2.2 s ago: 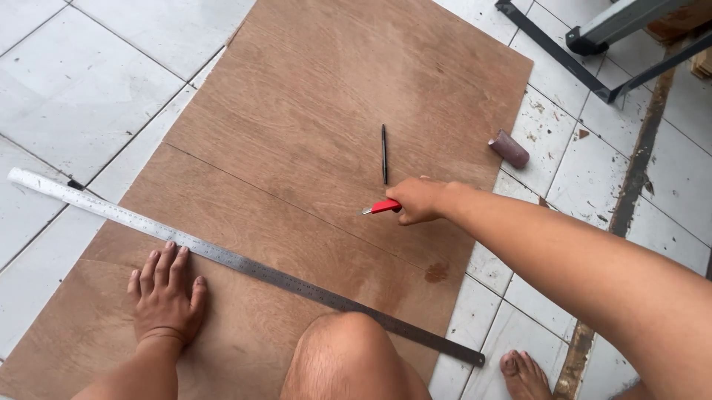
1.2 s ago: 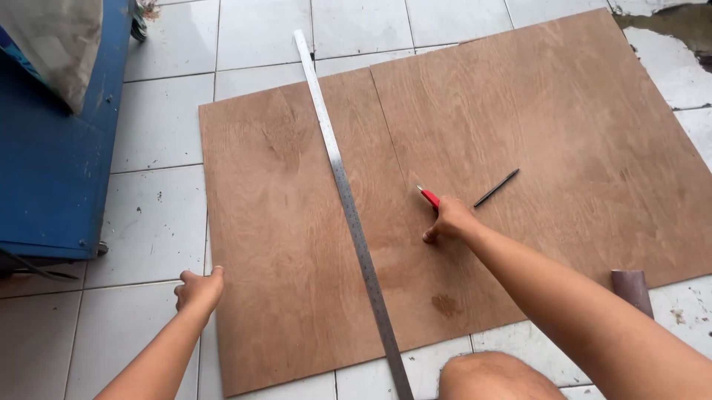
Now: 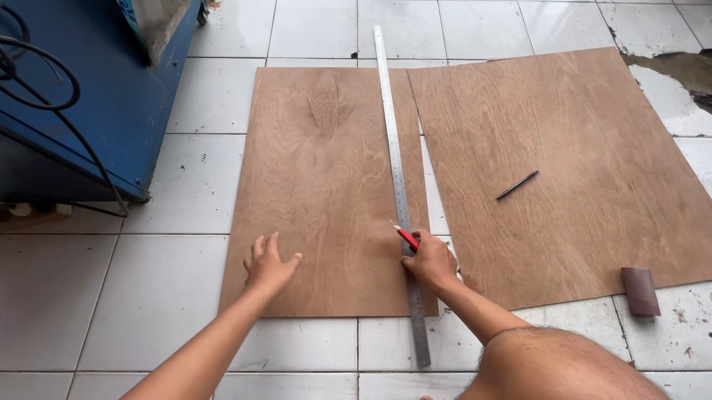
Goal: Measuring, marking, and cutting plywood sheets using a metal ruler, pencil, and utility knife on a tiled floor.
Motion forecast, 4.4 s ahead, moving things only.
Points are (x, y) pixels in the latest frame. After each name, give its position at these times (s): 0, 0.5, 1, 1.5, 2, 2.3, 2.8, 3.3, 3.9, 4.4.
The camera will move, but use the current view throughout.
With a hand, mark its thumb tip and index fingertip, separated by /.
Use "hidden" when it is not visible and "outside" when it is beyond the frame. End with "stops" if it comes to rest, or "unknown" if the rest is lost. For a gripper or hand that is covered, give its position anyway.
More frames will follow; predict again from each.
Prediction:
long steel ruler: (398, 183) (413, 174) (407, 175) (418, 150) (428, 156) (417, 179) (450, 166) (456, 153) (493, 137) (510, 194)
red utility knife: (408, 238) (420, 224) (417, 219) (464, 216) (527, 233) (495, 243) (478, 214) (486, 198) (524, 220) (518, 211)
smaller rectangular plywood sheet: (328, 183) (327, 183) (311, 174) (290, 156) (273, 147) (281, 148) (313, 141) (300, 141) (256, 156) (327, 130)
left hand: (297, 259)/(275, 236) (283, 293)/(263, 297) (272, 278)/(280, 279) (256, 259)/(249, 243) (209, 250)/(210, 239) (222, 243)/(229, 234) (274, 233)/(285, 228) (267, 245)/(266, 232) (246, 283)/(243, 267) (261, 278)/(269, 266)
right hand: (404, 263)/(415, 239) (412, 252)/(421, 234) (410, 246)/(410, 243) (453, 238)/(447, 227) (506, 237)/(504, 246) (481, 248)/(479, 257) (466, 223)/(471, 214) (471, 210)/(477, 201) (507, 225)/(515, 217) (504, 216)/(511, 218)

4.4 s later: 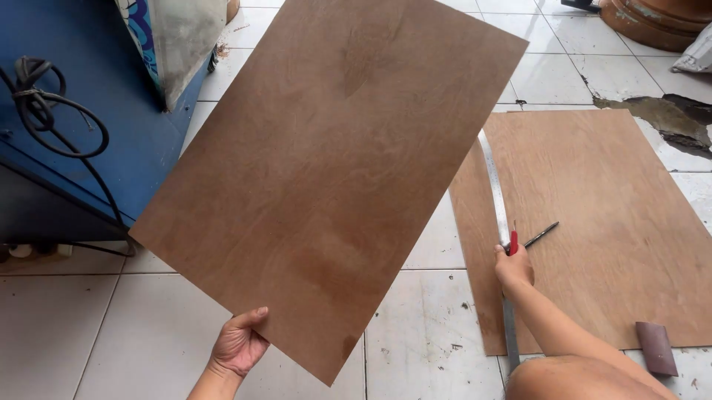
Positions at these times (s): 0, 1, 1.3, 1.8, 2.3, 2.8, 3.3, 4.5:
long steel ruler: (503, 228) (502, 181) (429, 244) (425, 280) (410, 283) (424, 278) (437, 277) (440, 277)
red utility knife: (513, 242) (566, 254) (533, 265) (517, 266) (500, 303) stops
black pen: (541, 234) (541, 234) (541, 234) (541, 234) (541, 234) (485, 221) (388, 267) (406, 246)
smaller rectangular plywood sheet: (328, 167) (348, 222) (362, 214) stops
left hand: (260, 314)/(269, 302) (231, 229)/(228, 237) (206, 237)/(195, 229) (240, 314)/(216, 294) (236, 291)/(207, 295) (260, 280)/(211, 288) stops
right hand: (500, 248)/(507, 250) (547, 257)/(550, 263) (519, 277)/(526, 280) (507, 280)/(510, 266) (533, 247)/(523, 233) (481, 216)/(491, 224) (384, 283)/(374, 264) (383, 256)/(381, 259)

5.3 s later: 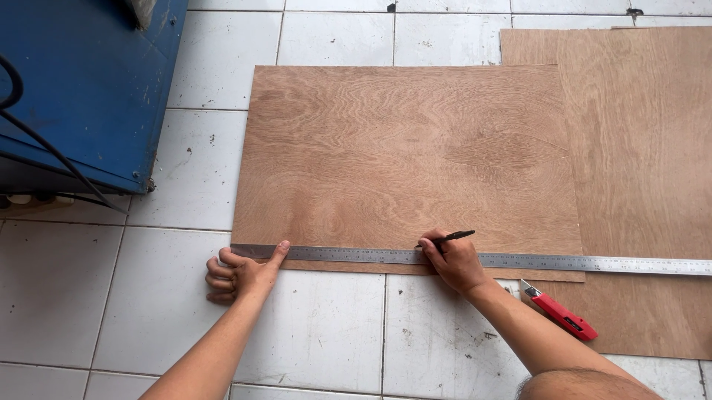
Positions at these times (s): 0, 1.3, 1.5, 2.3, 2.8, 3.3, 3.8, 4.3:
long steel ruler: (489, 260) (527, 166) (534, 126) (517, 126) (519, 120) (495, 58) (490, 56) (494, 49)
black pen: (447, 238) (481, 168) (484, 138) (474, 130) (475, 124) (454, 78) (453, 71) (462, 37)
left hand: (286, 238)/(234, 244) (352, 192)/(346, 170) (338, 134)/(323, 120) (345, 126)/(334, 111) (351, 128)/(334, 108) (312, 57)/(281, 58) (309, 46)/(286, 52) (313, 44)/(287, 50)
right hand: (420, 241)/(419, 242) (463, 163)/(468, 150) (461, 124)/(478, 118) (454, 120)/(471, 116) (454, 112)/(469, 111) (435, 66)/(449, 66) (435, 64)/(442, 58) (444, 20)/(440, 18)

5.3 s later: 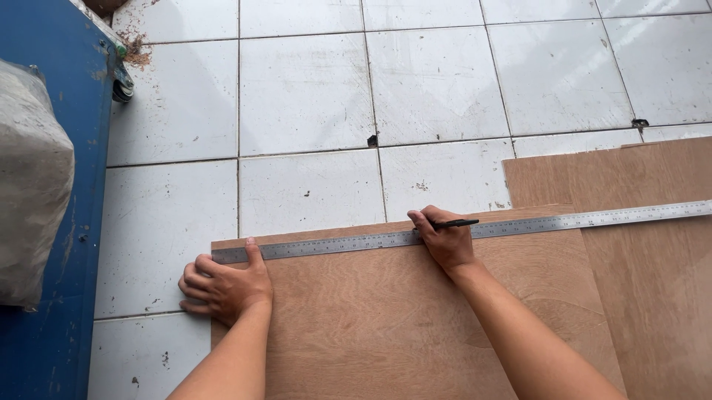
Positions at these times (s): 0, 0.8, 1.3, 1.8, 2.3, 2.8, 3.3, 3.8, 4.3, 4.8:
long steel ruler: (484, 230) (469, 233) (458, 246) (458, 246) (458, 246) (458, 246) (458, 246) (460, 253) (491, 396) outside
black pen: (447, 224) (468, 312) (469, 321) (474, 325) outside outside (537, 319) (478, 273) (475, 391) outside
smaller rectangular plywood sheet: (412, 322) (412, 322) (412, 322) (412, 322) (412, 322) (412, 322) (412, 322) (412, 322) (392, 355) (412, 398)
left hand: (248, 237)/(212, 255) (290, 261)/(244, 244) (383, 343)/(353, 307) (390, 369)/(356, 325) outside outside outside outside outside outside
right hand: (411, 208)/(416, 228) (454, 291)/(449, 275) (453, 306)/(454, 285) (452, 318)/(460, 295) outside/(465, 395) outside (536, 324)/(547, 306) (463, 277)/(475, 247) outside/(463, 395) outside/(431, 377)

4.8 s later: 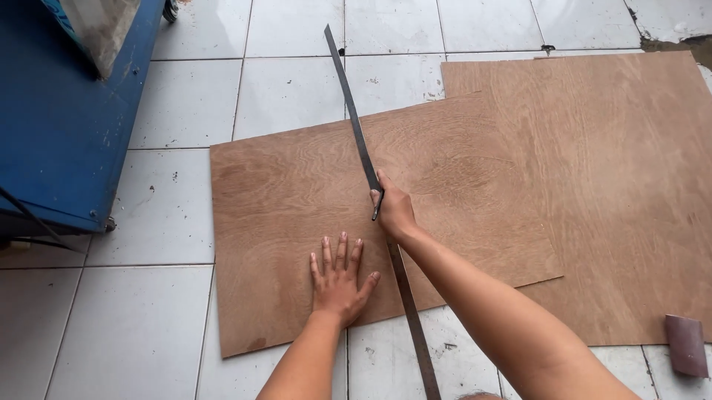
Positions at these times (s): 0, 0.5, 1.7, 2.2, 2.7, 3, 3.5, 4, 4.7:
long steel ruler: (385, 222) (379, 216) (367, 193) (366, 179) (366, 178) (365, 176) (363, 172) (365, 200) (366, 206)
red utility knife: (511, 314) (511, 314) (393, 301) (396, 305) (394, 303) (393, 303) (390, 302) (406, 321) (402, 341)
black pen: (378, 204) (485, 248) stops
left hand: (378, 277)/(360, 243) (382, 268)/(367, 244) (367, 207)/(357, 175) (369, 184)/(354, 149) (370, 183)/(353, 148) (369, 185)/(352, 149) (367, 183)/(351, 149) (370, 213)/(350, 155) (366, 217)/(348, 153)
right hand: (378, 195)/(382, 173) (498, 246)/(500, 218) (390, 317)/(390, 275) (401, 292)/(395, 283) (397, 290)/(394, 282) (397, 292)/(392, 282) (395, 289)/(391, 281) (404, 315)/(401, 298) (392, 361)/(398, 322)

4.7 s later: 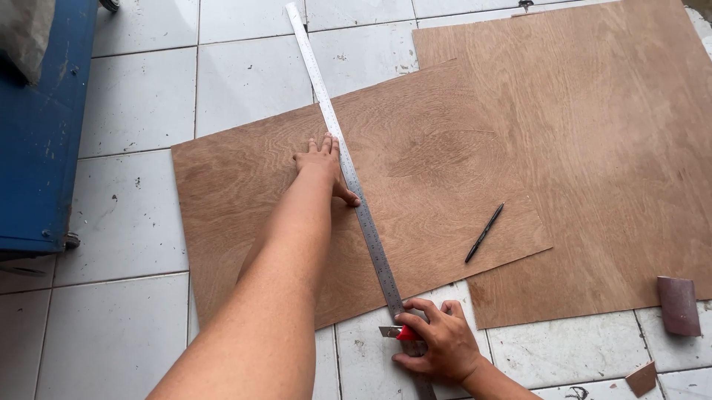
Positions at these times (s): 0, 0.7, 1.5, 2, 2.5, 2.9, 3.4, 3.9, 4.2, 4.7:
long steel ruler: (357, 197) (357, 193) (358, 189) (347, 164) (349, 152) (348, 158) (347, 155) (353, 158) (355, 161) (355, 168)
red utility knife: (404, 332) (405, 333) (415, 313) (395, 146) (346, 93) (337, 95) (341, 103) (353, 129) (358, 147) (372, 190)
left hand: (359, 208)/(336, 140) (361, 209)/(337, 142) (362, 204)/(339, 137) (361, 205)/(336, 139) (342, 176)/(340, 126) (358, 199)/(337, 132) (360, 198)/(338, 133) (358, 195)/(343, 134) (346, 185)/(344, 136) (366, 202)/(341, 139)
right hand: (393, 356)/(397, 317) (401, 348)/(401, 322) (406, 320)/(409, 301) (386, 156)/(389, 152) (339, 104)/(348, 114) (333, 107)/(343, 116) (337, 118)/(346, 127) (347, 140)/(357, 151) (353, 160)/(362, 171) (370, 202)/(379, 209)

